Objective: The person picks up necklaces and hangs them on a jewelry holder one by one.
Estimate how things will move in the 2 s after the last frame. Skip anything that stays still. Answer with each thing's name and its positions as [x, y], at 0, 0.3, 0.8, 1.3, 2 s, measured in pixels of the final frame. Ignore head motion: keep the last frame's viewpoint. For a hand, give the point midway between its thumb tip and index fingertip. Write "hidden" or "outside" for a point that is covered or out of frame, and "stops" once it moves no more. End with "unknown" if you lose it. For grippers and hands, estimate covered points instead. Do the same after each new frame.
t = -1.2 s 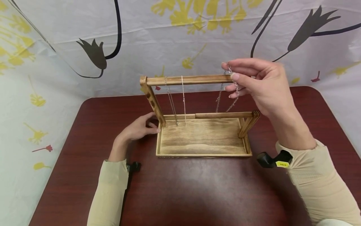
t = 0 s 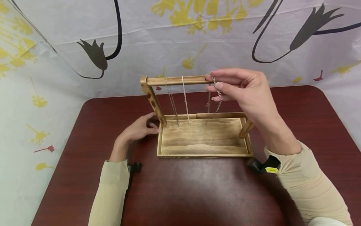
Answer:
silver chunky chain necklace: [216, 97] [212, 97] [209, 96] stops
right hand: [217, 80] [214, 84] [222, 81] [229, 84] [234, 95]

